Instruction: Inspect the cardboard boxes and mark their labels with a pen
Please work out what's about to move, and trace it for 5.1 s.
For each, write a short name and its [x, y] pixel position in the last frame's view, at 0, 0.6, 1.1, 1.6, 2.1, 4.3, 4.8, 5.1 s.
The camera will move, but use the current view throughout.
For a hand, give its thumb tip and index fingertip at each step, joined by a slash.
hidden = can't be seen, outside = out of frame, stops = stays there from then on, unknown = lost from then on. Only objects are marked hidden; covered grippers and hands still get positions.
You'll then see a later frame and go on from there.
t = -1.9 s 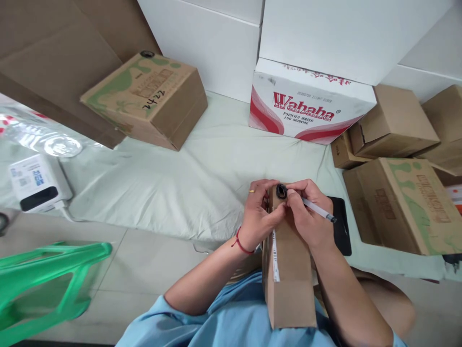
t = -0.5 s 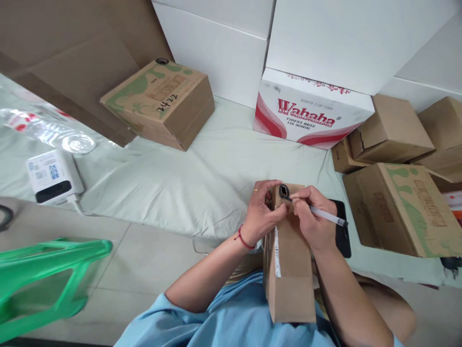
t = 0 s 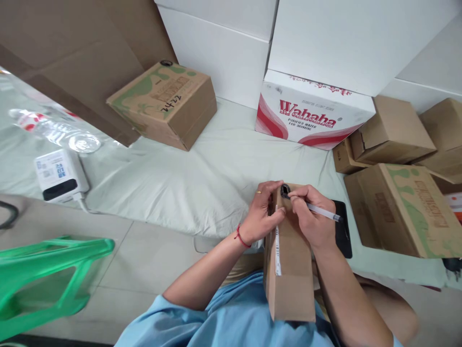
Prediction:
long plain taped cardboard box: [290, 255] [299, 256] [293, 240] [293, 239] [309, 190] [127, 181] stops
pen: [315, 209] [319, 223] stops
black smartphone: [342, 231] [342, 231] [350, 228] [348, 237] [371, 248] [333, 235] stops
green-printed coconut cardboard box: [401, 210] [401, 210] [401, 210] [401, 210] [401, 210] [397, 209] [401, 217] [429, 221]
left hand: [281, 211]/[284, 184] [283, 246]/[275, 207] [292, 318]/[312, 270] [288, 315]/[311, 268] [295, 310]/[310, 276] [283, 232]/[281, 226] [390, 223]/[377, 217] [431, 259]/[396, 224]
right hand: [294, 197]/[289, 199] [322, 215]/[312, 206] [325, 232]/[353, 226] [321, 234]/[343, 229] [290, 233]/[326, 214] outside/[455, 226] [438, 258]/[423, 257] [457, 292]/[443, 272]

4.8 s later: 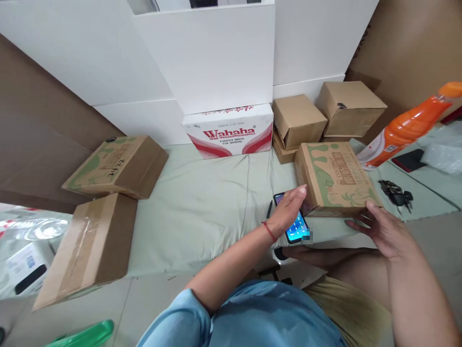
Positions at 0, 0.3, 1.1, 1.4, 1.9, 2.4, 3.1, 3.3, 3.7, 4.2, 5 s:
pen: [269, 210] [269, 210] [268, 211] [269, 211] [276, 219] [291, 200] [293, 198] [282, 161] [295, 169] [328, 196] [324, 194]
green-printed coconut cardboard box: [335, 179] [339, 175] [226, 211] [224, 210] [224, 210] [225, 210] [224, 208] [221, 209] [215, 208] [219, 200] [213, 200]
left hand: [304, 190]/[306, 188] [312, 206]/[298, 189] [240, 264]/[248, 252] [193, 258]/[180, 247] [184, 252]/[175, 231] [208, 255]/[217, 231] [191, 243]/[195, 238] [177, 246]/[180, 240] [195, 253]/[179, 231] [201, 236]/[182, 218] [164, 240]/[178, 231]
right hand: [363, 201]/[362, 205] [365, 223]/[360, 210] [275, 225]/[268, 217] [268, 225]/[264, 224] [275, 212]/[277, 218] [281, 202]/[278, 202] [271, 206]/[279, 200] [268, 165]/[279, 161] [286, 178]/[286, 174] [321, 196]/[312, 186] [258, 197]/[257, 196]

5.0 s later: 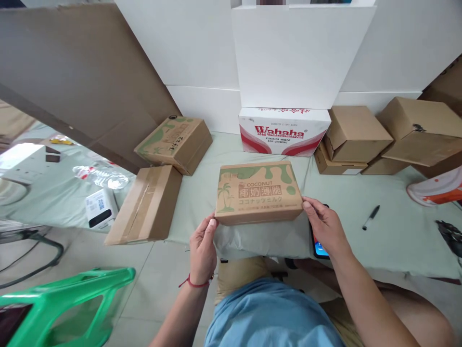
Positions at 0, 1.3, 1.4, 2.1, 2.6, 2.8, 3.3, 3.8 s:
green-printed coconut cardboard box: [258, 193] [238, 192] [239, 194] [250, 201] [271, 203] [273, 202] [248, 199] [235, 197]
left hand: [211, 218]/[219, 212] [191, 218]/[196, 222] [188, 217]/[195, 220] [175, 224]/[185, 217] [229, 260]/[229, 234] [243, 263]/[236, 237] [190, 233]/[201, 219] [179, 224]/[196, 220]
right hand: [305, 202]/[297, 200] [281, 247]/[268, 225] [275, 259]/[254, 243] [296, 230]/[297, 206] [293, 224]/[293, 217] [293, 228]/[295, 217] [297, 225]/[295, 215] [285, 240]/[275, 222]

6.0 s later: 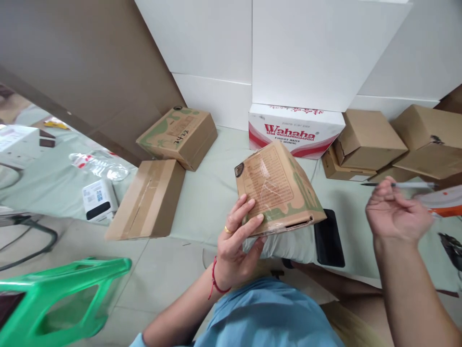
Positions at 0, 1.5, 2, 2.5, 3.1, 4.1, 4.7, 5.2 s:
pen: [397, 185] [292, 121] [287, 124] [288, 124] [292, 120] [290, 120] [384, 156] [359, 221]
green-printed coconut cardboard box: [278, 191] [297, 188] [295, 188] [293, 186] [294, 185] [296, 188] [296, 181] [306, 175]
left hand: [262, 234]/[265, 218] [310, 232]/[305, 216] [307, 230]/[304, 213] [300, 227]/[303, 211] [301, 226]/[302, 212] [310, 234]/[304, 217] [304, 227]/[299, 206] [288, 216]/[291, 187]
right hand: [388, 192]/[387, 183] [271, 136]/[273, 142] [270, 141]/[272, 148] [277, 143]/[279, 149] [277, 133]/[280, 139] [283, 136]/[284, 141] [365, 157]/[360, 157] [342, 233]/[345, 228]

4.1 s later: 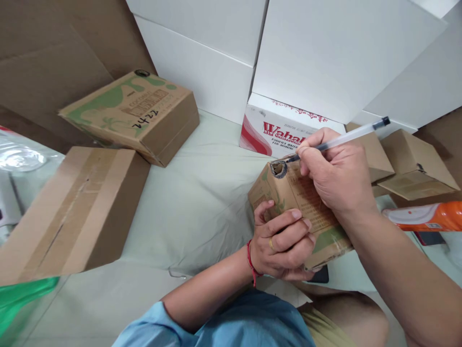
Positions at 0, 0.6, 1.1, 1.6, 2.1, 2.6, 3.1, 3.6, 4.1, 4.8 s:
pen: [336, 142] [401, 192] [345, 241] [349, 238] stops
black smartphone: [320, 275] [320, 275] [320, 275] [319, 264] [317, 259] [315, 259] [312, 256] [316, 260] [439, 273] [417, 266]
green-printed coconut cardboard box: [302, 212] [316, 212] [356, 214] [356, 219] [355, 228] [349, 232] [347, 232] [344, 229] [342, 231] [296, 194]
left hand: [318, 272]/[313, 252] [316, 270]/[312, 243] [297, 254]/[312, 226] [298, 255]/[310, 227] [299, 256]/[309, 230] [300, 254]/[309, 230] [299, 254]/[309, 230] [301, 257]/[310, 231] [301, 255]/[310, 228] [294, 248]/[307, 229]
right hand: [299, 151]/[304, 159] [372, 183]/[366, 181] [327, 247]/[328, 241] [308, 247]/[319, 245] [300, 253]/[319, 248] [303, 252]/[316, 250] [298, 257]/[318, 253] [298, 262]/[318, 255] [344, 250]/[393, 230] [302, 236]/[368, 208]

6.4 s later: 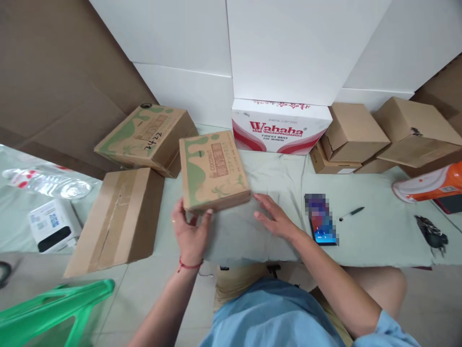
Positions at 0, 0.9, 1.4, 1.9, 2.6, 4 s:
green-printed coconut cardboard box: [213, 172] [197, 158] [199, 147] stops
small plain cardboard box: [354, 132] [354, 132] [354, 132] [358, 130] hidden [282, 227]
left hand: [212, 210]/[183, 197] [215, 192]/[219, 183] [221, 181]/[220, 168] [238, 227]/[240, 220] [238, 228]/[240, 221] [278, 269]/[257, 220]
right hand: [255, 214]/[251, 194] [293, 251]/[286, 245] [318, 254]/[309, 250] [333, 149]/[353, 127] unknown

